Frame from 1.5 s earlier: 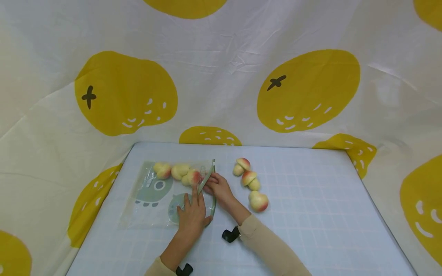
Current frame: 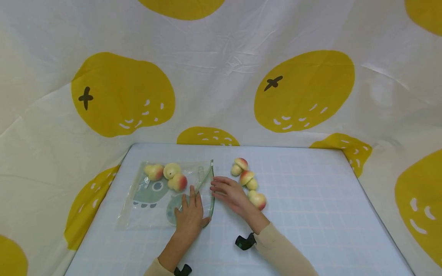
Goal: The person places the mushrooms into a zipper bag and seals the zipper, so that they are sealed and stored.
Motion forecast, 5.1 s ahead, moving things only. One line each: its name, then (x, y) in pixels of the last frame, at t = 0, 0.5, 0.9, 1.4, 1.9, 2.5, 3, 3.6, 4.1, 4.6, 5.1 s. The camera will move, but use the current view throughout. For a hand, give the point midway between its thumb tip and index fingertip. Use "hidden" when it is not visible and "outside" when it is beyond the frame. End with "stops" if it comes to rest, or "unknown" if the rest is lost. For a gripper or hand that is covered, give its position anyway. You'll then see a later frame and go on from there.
red-capped toy mushroom: (257, 200) (257, 200) (257, 200) (257, 200) (257, 200) (256, 200) (256, 200) (255, 200) (254, 199) (242, 190) (221, 184)
right hand: (213, 182) (231, 178) (248, 175) (261, 181) (261, 195) (257, 199) (258, 199) (258, 200) (257, 198) (244, 190) (223, 184)

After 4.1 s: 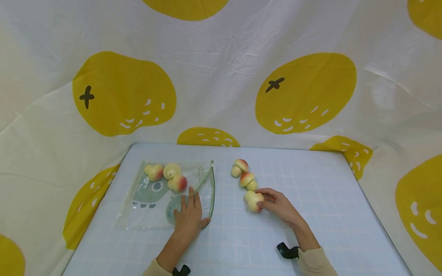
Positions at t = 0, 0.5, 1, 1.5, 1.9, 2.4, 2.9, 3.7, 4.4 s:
red-capped toy mushroom: (254, 201) (242, 192) (222, 185) (214, 185) (210, 184) (203, 183) (198, 181) (181, 178) (180, 179)
right hand: (257, 200) (244, 191) (223, 185) (213, 184) (209, 182) (204, 182) (203, 181) (194, 185) (206, 186)

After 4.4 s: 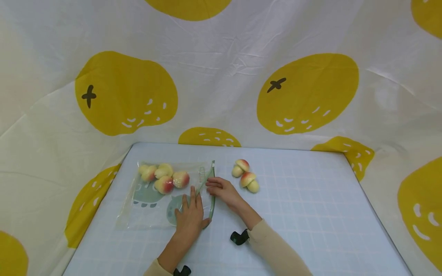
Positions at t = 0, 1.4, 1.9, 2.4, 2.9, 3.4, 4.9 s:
red-capped toy mushroom: (249, 182) (249, 182) (248, 181) (248, 181) (241, 182) (233, 183) (199, 184)
right hand: (207, 186) (255, 173) (252, 177) (250, 177) unknown

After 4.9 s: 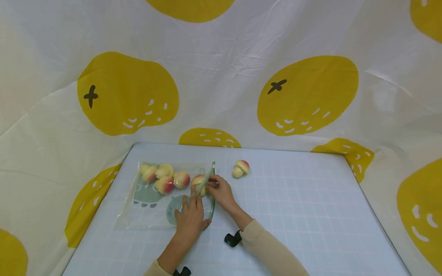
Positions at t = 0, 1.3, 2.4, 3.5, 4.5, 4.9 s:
red-capped toy mushroom: (200, 184) (183, 185) stops
right hand: (205, 184) (199, 183) (227, 180) (246, 159) (243, 163) (244, 164)

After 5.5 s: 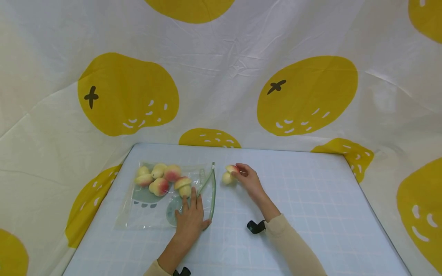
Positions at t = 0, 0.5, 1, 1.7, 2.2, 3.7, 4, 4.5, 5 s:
red-capped toy mushroom: (231, 174) (217, 184) (211, 189) (205, 185) (195, 179) (187, 177) stops
right hand: (233, 170) (219, 178) (211, 181) (207, 183) (204, 181) (211, 182) (218, 182) (226, 181) (228, 180)

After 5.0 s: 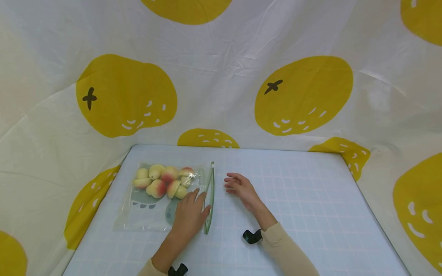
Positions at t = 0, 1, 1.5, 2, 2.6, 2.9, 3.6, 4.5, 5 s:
left hand: (206, 202) (210, 157) (210, 161) stops
right hand: (227, 180) (224, 173) (222, 169) (219, 169) (213, 168) (212, 168) (212, 168) (212, 175) (212, 178)

